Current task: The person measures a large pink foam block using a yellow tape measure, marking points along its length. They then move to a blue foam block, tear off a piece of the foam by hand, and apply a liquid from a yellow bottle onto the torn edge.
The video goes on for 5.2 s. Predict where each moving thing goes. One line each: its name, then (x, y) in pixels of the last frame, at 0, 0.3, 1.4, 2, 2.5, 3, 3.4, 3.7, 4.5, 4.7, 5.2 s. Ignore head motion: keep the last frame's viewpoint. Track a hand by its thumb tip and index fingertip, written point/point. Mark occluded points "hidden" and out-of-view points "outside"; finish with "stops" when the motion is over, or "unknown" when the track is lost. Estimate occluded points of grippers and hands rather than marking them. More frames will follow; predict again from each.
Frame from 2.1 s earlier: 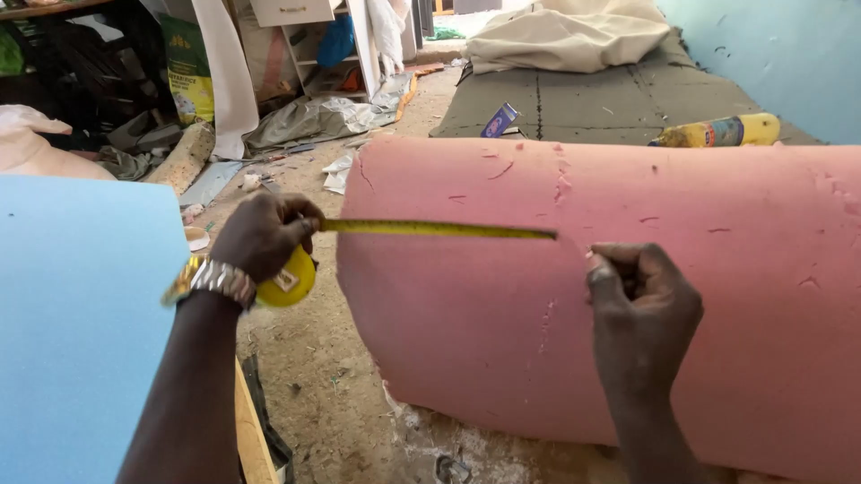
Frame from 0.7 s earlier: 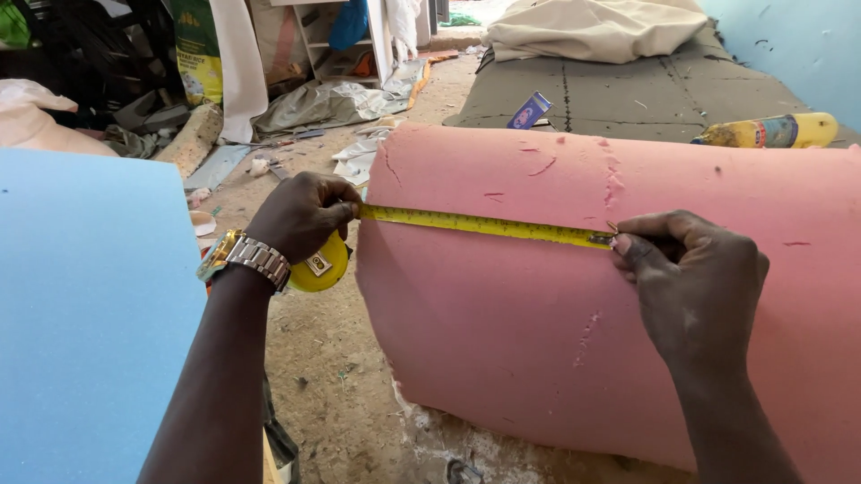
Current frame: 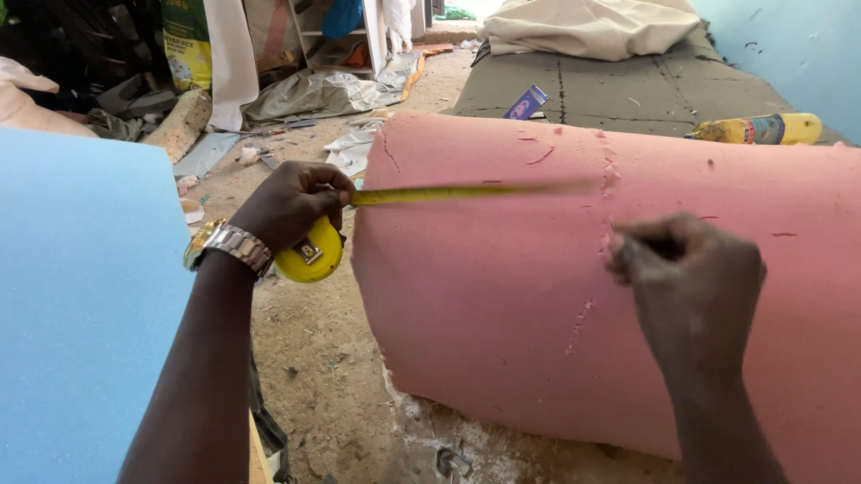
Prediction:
yellow tape measure: (311, 251) (318, 262) (328, 266) (329, 264) (331, 264) (331, 265) (333, 267) (334, 265) (335, 267) stops
left hand: (344, 200)/(353, 204) (348, 206)/(351, 208) (354, 207)/(352, 207) (353, 208)/(351, 209) stops
right hand: (611, 236)/(614, 228) (606, 246)/(605, 234) (638, 224)/(628, 209) (623, 156)/(593, 160) (608, 294)/(597, 277) (595, 311)/(596, 298) (602, 332)/(594, 326) (557, 395)/(553, 392) (560, 407)/(554, 401) (573, 380)/(563, 375) (575, 378)/(571, 378)

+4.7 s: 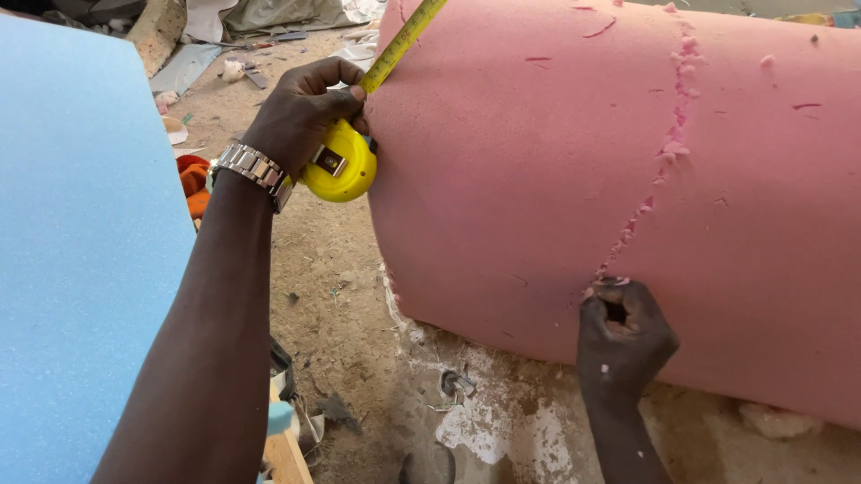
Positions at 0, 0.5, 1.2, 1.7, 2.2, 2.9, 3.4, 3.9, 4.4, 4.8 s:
yellow tape measure: (338, 164) (334, 170) (318, 281) (345, 311) (358, 317) stops
small metal nail: hidden hidden (589, 328) (555, 361) (554, 359) (553, 355) (552, 346) (576, 310) (553, 336) (563, 322)
left hand: (363, 98)/(364, 94) (359, 99)/(358, 103) (340, 249)/(342, 251) (372, 280)/(375, 278) (385, 284)/(386, 287) (387, 287)/(384, 290) (389, 286)/(385, 288) (390, 287)/(387, 290) stops
right hand: (603, 299)/(594, 294) (607, 297)/(603, 297) (591, 344)/(593, 329) (551, 368)/(553, 366) (544, 363)/(549, 360) (549, 367)/(555, 359) (549, 352)/(554, 352) (574, 314)/(577, 322) (549, 345)/(552, 348) (558, 328)/(558, 329)

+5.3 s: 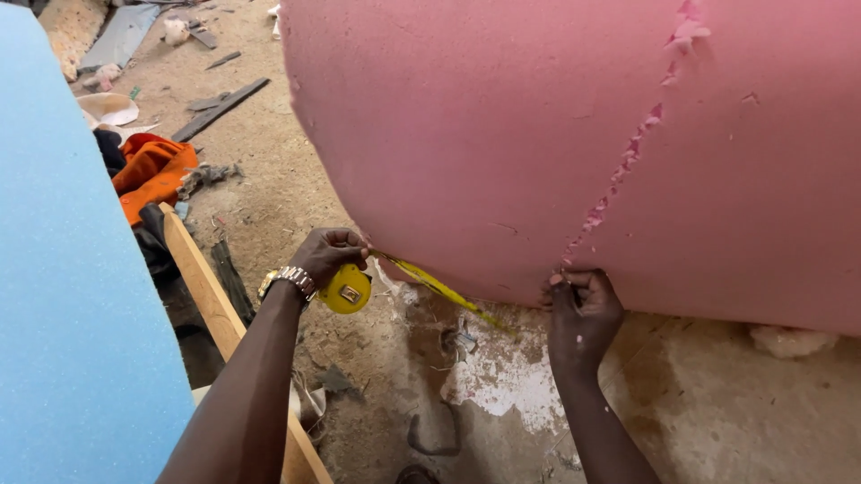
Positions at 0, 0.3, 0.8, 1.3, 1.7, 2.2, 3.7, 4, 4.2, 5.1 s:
yellow tape measure: (346, 289) (348, 288) (359, 301) (376, 309) stops
small metal nail: (560, 272) (550, 297) (554, 308) hidden hidden hidden hidden hidden hidden hidden
left hand: (371, 254)/(365, 251) (370, 254)/(367, 250) (377, 268)/(378, 264) (387, 282)/(389, 280) stops
right hand: (552, 276)/(555, 277) (538, 307)/(539, 303) (546, 310)/(553, 314) (527, 317)/(533, 315) (534, 310)/(540, 307) (535, 324)/(542, 321) (535, 304)/(533, 303) (539, 303)/(537, 303) (539, 311)/(539, 311) (541, 304)/(541, 304)

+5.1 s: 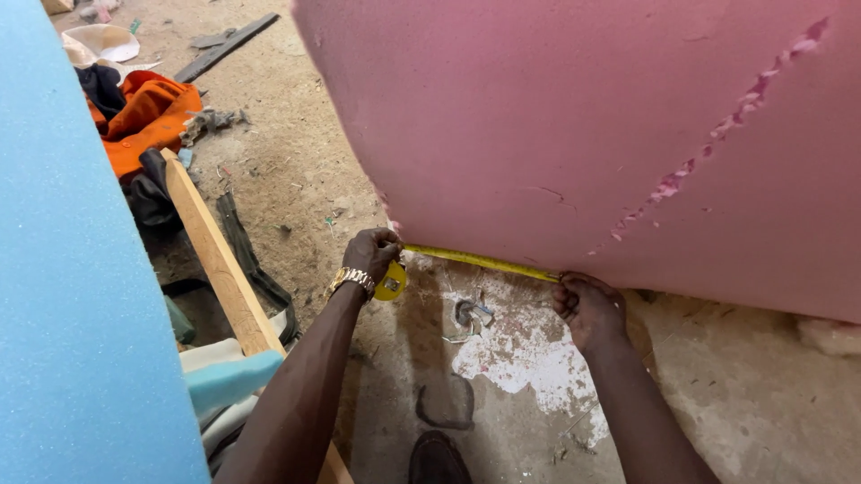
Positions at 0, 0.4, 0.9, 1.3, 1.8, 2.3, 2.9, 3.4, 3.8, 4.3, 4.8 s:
yellow tape measure: (390, 281) (391, 280) (390, 281) (391, 282) (393, 283) (392, 282) (387, 292) (437, 334) (661, 202) outside outside
left hand: (400, 250)/(405, 248) (402, 249)/(406, 247) (401, 249)/(406, 248) (401, 249)/(406, 247) (402, 252)/(408, 251) (404, 252)/(410, 251) (405, 263)/(411, 262) (467, 308)/(469, 303) (832, 123)/(832, 139) outside outside
right hand: (567, 280)/(567, 280) (574, 275)/(574, 273) (588, 266)/(589, 263) (597, 263)/(598, 262) (561, 308)/(558, 304) (550, 284)/(552, 286) (558, 276)/(557, 279) (759, 304)/(753, 303) unknown

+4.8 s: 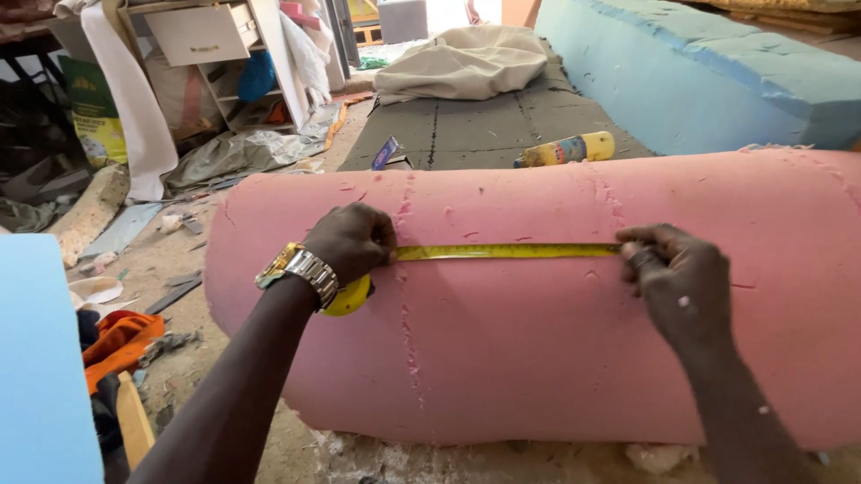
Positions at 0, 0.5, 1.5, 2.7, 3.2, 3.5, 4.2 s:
yellow tape measure: (347, 296) (351, 298) (351, 304) (346, 307) (344, 375) (377, 389) (342, 413)
small metal nail: hidden hidden hidden hidden (637, 347) (614, 386) hidden
left hand: (387, 258)/(391, 254) (383, 260)/(391, 254) (388, 261)/(390, 257) (390, 268)/(389, 265) (391, 336)/(391, 327) (394, 334)/(399, 336) (401, 387)/(394, 394)
right hand: (632, 248)/(616, 238) (632, 248)/(634, 245) (647, 249)/(644, 254) (652, 337)/(641, 342) (648, 358)/(643, 346) (621, 407)/(619, 399) (581, 433)/(598, 424)

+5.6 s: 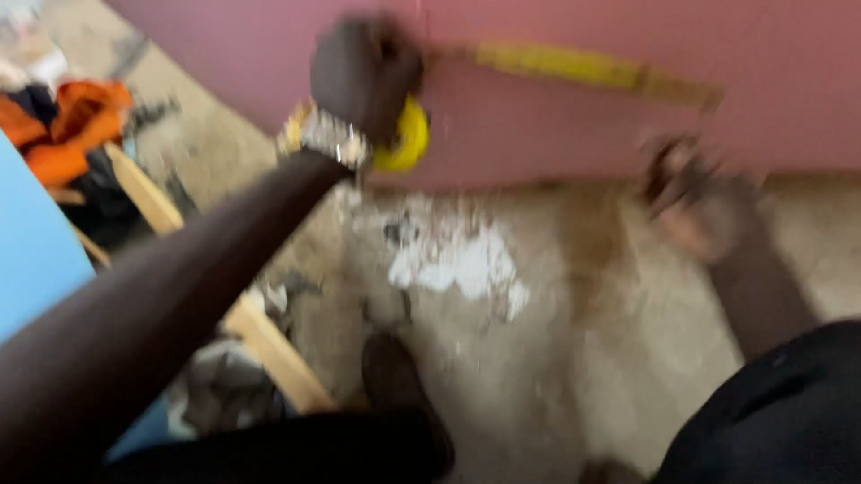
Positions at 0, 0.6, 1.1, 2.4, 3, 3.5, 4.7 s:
yellow tape measure: (400, 136) (381, 117) (364, 119) (400, 134) (401, 134) (402, 135) (396, 143)
small metal nail: hidden hidden (575, 155) (712, 98) hidden hidden (726, 47)
left hand: (416, 59)/(414, 83) (408, 161)/(412, 174) (396, 43)/(405, 60) (416, 50)/(424, 72) (417, 59)/(413, 67) (410, 57)/(413, 66) (409, 66)/(414, 66)
right hand: (710, 165)/(674, 157) (626, 146)/(621, 143) (575, 169)/(575, 166) (712, 101)/(705, 93) (744, 28)/(762, 15) (744, 21)/(759, 18) (721, 52)/(727, 54)

